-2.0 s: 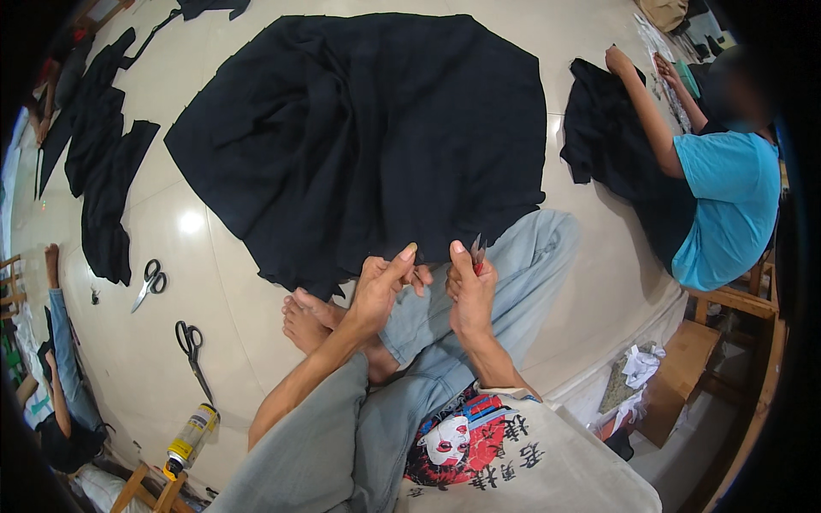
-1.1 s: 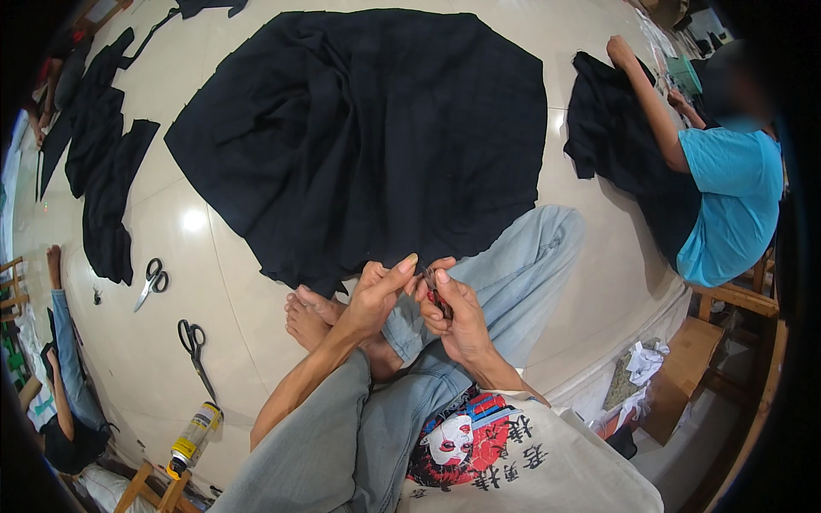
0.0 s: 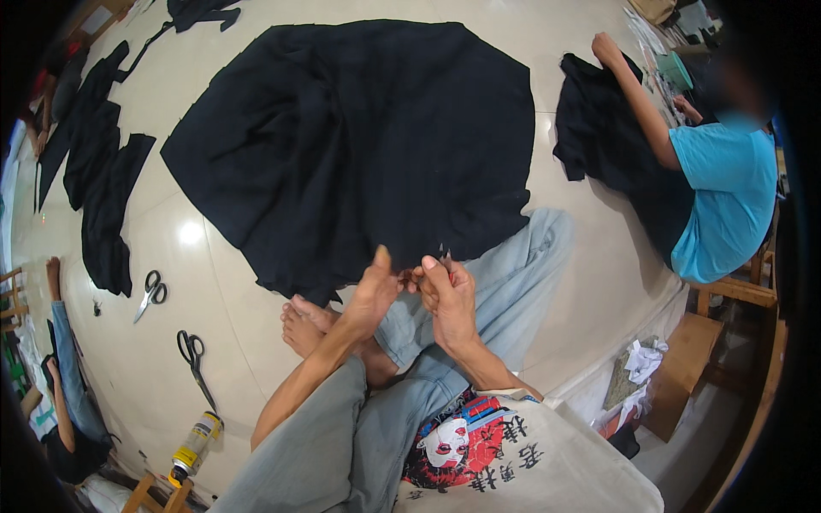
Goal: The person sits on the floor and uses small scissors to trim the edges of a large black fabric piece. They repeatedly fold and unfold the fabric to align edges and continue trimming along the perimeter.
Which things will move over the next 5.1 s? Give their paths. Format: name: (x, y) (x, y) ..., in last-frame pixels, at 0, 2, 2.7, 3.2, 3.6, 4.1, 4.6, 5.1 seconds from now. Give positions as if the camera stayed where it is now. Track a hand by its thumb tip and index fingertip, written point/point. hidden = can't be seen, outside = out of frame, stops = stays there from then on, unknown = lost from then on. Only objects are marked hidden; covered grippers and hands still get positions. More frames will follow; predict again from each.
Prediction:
small red-handled thread snips: (446, 262) (450, 296) (481, 259) (422, 311) (424, 311) (473, 261) (475, 266) (440, 318)
left hand: (392, 250)/(410, 274) (401, 267)/(395, 305) (400, 274)/(398, 309) (386, 268)/(390, 304) (384, 268)/(389, 296) (377, 253)/(393, 282) (397, 259)/(418, 269) (387, 259)/(414, 265)
right hand: (431, 254)/(423, 271) (450, 281)/(428, 301) (467, 248)/(471, 272) (425, 289)/(402, 311) (425, 291)/(406, 311) (457, 249)/(465, 279) (455, 254)/(460, 279) (451, 294)/(421, 310)

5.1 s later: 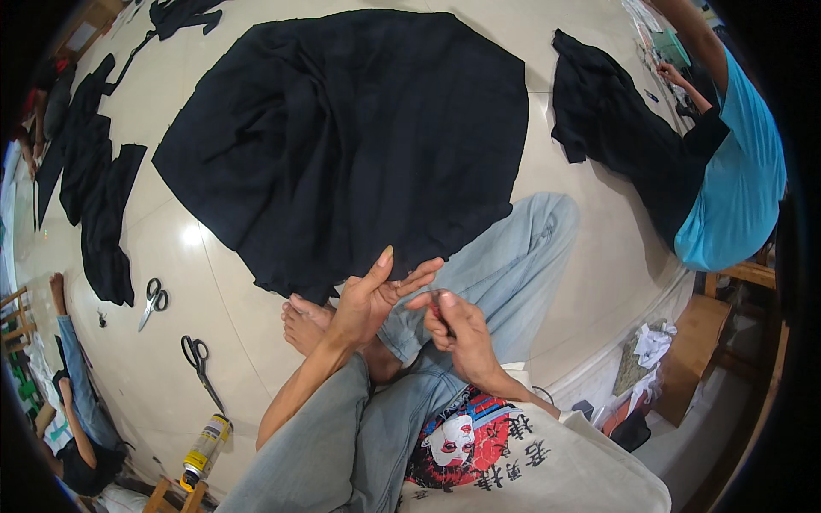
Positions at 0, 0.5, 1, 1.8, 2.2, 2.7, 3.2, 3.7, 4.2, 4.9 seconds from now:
small red-handled thread snips: (440, 313) (430, 306) (430, 304) (473, 265) (484, 263) (426, 303) (427, 304) (441, 302) (422, 310) (443, 264)
left hand: (382, 255)/(410, 259) (380, 257)/(416, 266) (379, 261)/(408, 265) (397, 255)/(409, 271) (397, 260)/(418, 282) (380, 254)/(412, 275) (384, 259)/(415, 294) (371, 257)/(400, 258) (372, 259)/(404, 270) (354, 253)/(372, 267)
right hand: (450, 288)/(420, 306) (432, 279)/(411, 305) (426, 284)/(413, 309) (446, 250)/(451, 272) (466, 250)/(455, 269) (432, 279)/(406, 307) (426, 279)/(410, 309) (454, 280)/(417, 302) (424, 288)/(405, 310) (454, 241)/(444, 271)

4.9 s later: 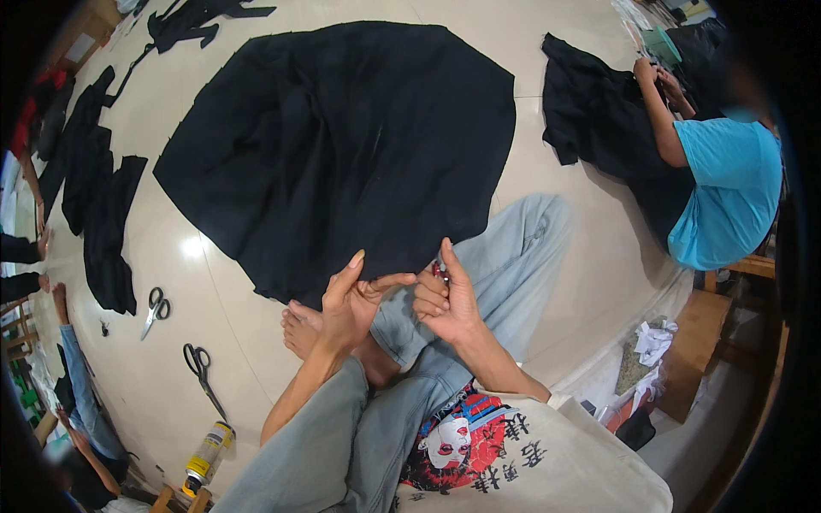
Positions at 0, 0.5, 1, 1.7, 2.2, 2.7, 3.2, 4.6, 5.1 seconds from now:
large black pleated fabric: (346, 156) (337, 156) (330, 161) (332, 162) (333, 162) stops
small red-handled thread snips: (439, 268) (468, 253) (479, 253) (427, 300) (432, 302) (479, 264) (473, 269) (422, 310) (465, 282)
left hand: (352, 259)/(370, 272) (377, 248)/(400, 263) (384, 254)/(397, 284) (389, 262)/(421, 279) (388, 265)/(416, 286) (388, 259)/(420, 262) (401, 267)/(419, 282) (392, 274)/(408, 305) (379, 270)/(381, 303)
right hand: (449, 245)/(440, 275) (440, 241)/(448, 259) (484, 235)/(464, 259) (433, 279)/(409, 306) (434, 281)/(416, 308) (456, 253)/(460, 276) (452, 254)/(453, 273) (424, 291)/(406, 319) (476, 266)/(455, 285)

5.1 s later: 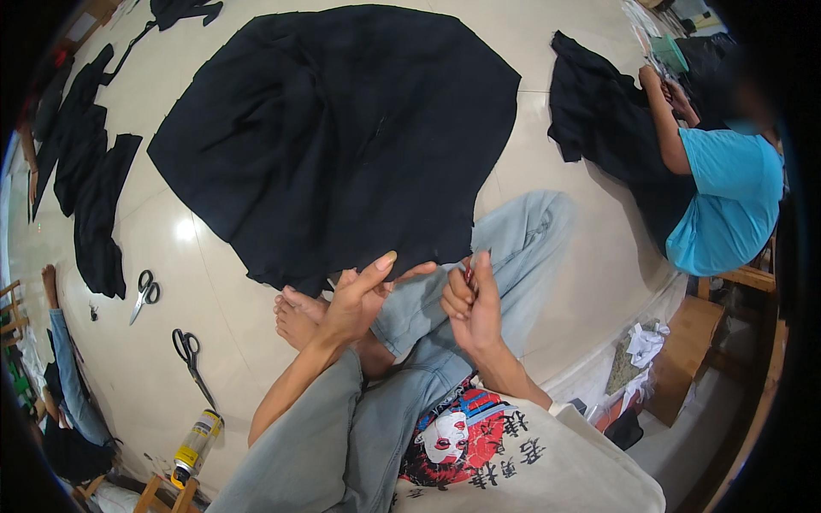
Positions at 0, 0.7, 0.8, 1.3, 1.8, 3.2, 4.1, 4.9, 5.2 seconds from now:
small red-handled thread snips: (468, 272) (472, 265) (475, 269) (421, 297) (419, 291) (422, 299) (433, 318) (420, 306) (419, 301)
left hand: (380, 256)/(382, 291) (399, 261)/(406, 297) (396, 259)/(405, 296) (376, 246)/(393, 283) (375, 246)/(384, 287) (380, 256)/(389, 290) (371, 250)/(378, 295) (377, 255)/(400, 295) (379, 256)/(399, 300)
right hand: (480, 256)/(458, 275) (456, 253)/(452, 274) (464, 254)/(454, 271) (431, 274)/(400, 297) (424, 269)/(400, 291) (426, 278)/(410, 302) (438, 300)/(412, 324) (424, 283)/(405, 310) (425, 281)/(405, 307)

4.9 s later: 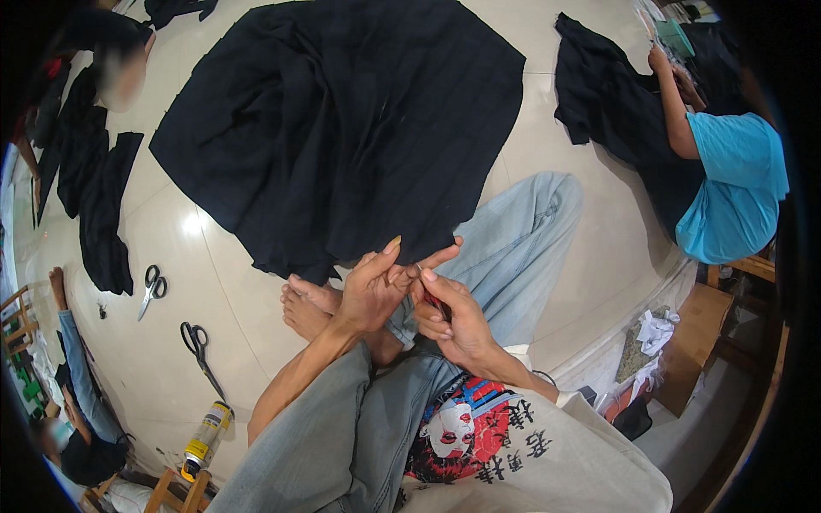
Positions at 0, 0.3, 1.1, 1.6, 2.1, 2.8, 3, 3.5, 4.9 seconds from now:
large black pleated fabric: (346, 130) (349, 128) (347, 131) (349, 131) (345, 131) (343, 138) (344, 138) (346, 134) (314, 117)
small red-handled thread snips: (430, 291) (429, 286) (433, 291) (429, 291) (429, 303) (420, 291) (423, 292) hidden (394, 121)
left hand: (385, 239)/(409, 280) (388, 240)/(408, 285) (390, 243)/(403, 287) (390, 239)/(408, 285) (386, 239)/(425, 266) (383, 243)/(435, 249) (387, 244)/(435, 242) (391, 242)/(441, 239) (213, 180)/(182, 196)
right hand: (434, 267)/(415, 296) (435, 265)/(415, 292) (437, 267)/(421, 295) (433, 268)/(415, 299) (429, 281)/(412, 311) (435, 270)/(410, 302) (438, 269)/(410, 300) (420, 296)/(399, 320) (367, 129)/(395, 108)

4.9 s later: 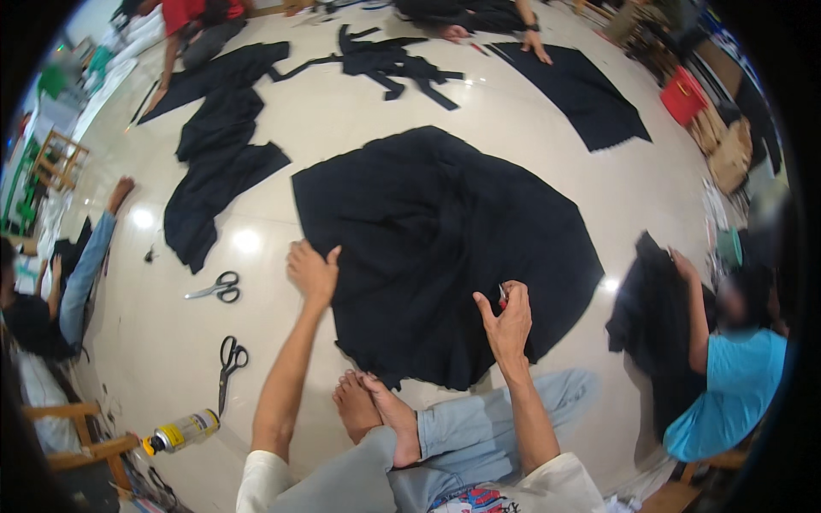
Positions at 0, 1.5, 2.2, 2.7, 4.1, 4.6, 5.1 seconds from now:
large black pleated fabric: (439, 254) (448, 259) (428, 249) (436, 263) (450, 268) stops
small red-handled thread snips: (503, 298) (581, 257) (605, 244) (621, 236) (607, 291) stops
left hand: (336, 250)/(301, 242) (283, 232)/(284, 232) (144, 119)/(154, 119) (205, 296)/(207, 303) (176, 295)/(178, 295) (192, 300)/(194, 302) (196, 293)/(197, 297)
right hand: (483, 295)/(507, 288) (567, 255)/(578, 259) (672, 203)/(678, 205) (612, 245)/(625, 242) (606, 292)/(611, 293) stops

